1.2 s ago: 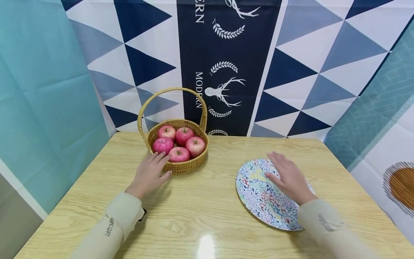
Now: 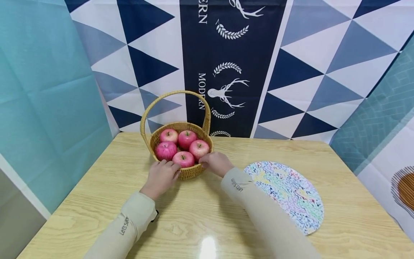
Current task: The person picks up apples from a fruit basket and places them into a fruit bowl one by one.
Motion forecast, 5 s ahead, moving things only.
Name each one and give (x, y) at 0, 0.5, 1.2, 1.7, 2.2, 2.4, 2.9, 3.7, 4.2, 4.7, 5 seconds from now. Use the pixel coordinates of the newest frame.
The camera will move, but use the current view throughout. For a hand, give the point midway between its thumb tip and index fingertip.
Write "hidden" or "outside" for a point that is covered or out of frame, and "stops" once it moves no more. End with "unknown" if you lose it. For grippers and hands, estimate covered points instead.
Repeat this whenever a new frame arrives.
wicker basket with handle: (182, 151) (189, 165) (198, 179) stops
pink-red apple: (183, 160) (183, 160) (183, 160) (183, 160) (183, 160) (183, 160) (183, 160) (202, 195) (202, 194) stops
left hand: (186, 171) (195, 190) (203, 177) (170, 140) stops
right hand: (208, 165) (221, 184) (240, 186) (243, 172) (216, 175) (211, 181) (208, 184) (206, 194) (203, 197) (205, 197) (204, 193)

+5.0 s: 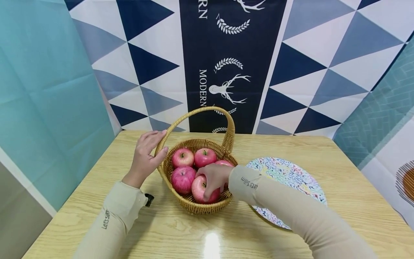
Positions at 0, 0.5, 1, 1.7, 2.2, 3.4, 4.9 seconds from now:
pink-red apple: (205, 189) (210, 180) (220, 180) (231, 177) (243, 175) (269, 161) (300, 159)
right hand: (208, 191) (213, 180) (224, 180) (234, 177) (246, 175) (272, 160) (304, 155)

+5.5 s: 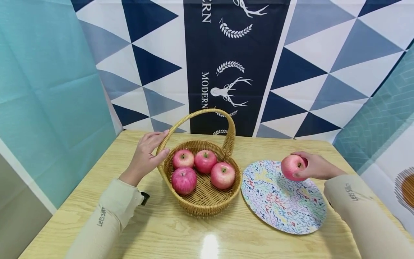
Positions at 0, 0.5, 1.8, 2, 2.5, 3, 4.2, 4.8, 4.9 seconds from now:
pink-red apple: (294, 168) (296, 175) stops
right hand: (299, 166) (299, 173) (301, 172) (301, 171) (300, 165) (292, 163) (258, 162) (239, 162) (237, 159)

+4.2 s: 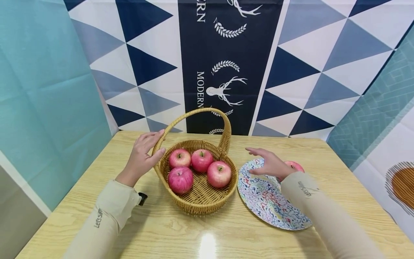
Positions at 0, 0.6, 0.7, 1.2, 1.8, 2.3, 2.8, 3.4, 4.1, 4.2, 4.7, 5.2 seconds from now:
right hand: (254, 160) (235, 161) (233, 158) (227, 154) (222, 161) (221, 166) (221, 170) (220, 174) (219, 181) (219, 181) (220, 180) (220, 175)

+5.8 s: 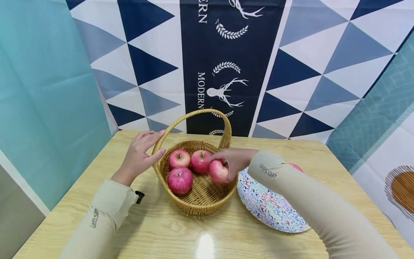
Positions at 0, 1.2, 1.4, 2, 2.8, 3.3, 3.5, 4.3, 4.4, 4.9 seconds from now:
pink-red apple: (221, 171) (253, 164) (256, 166) (268, 161) (262, 167) (261, 170) (259, 171) (261, 172) (261, 172) (264, 174)
right hand: (223, 171) (253, 168) (256, 170) (268, 162) (262, 166) (260, 167) (260, 169) (263, 170) (262, 170) (261, 163)

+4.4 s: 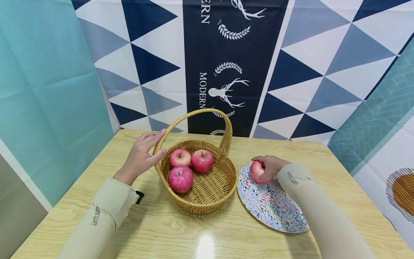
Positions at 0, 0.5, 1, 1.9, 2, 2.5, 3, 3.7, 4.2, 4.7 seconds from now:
right hand: (263, 171) (262, 163) (263, 153) (247, 157) (244, 157) (226, 155) (214, 153) (210, 135) (208, 145) (206, 151)

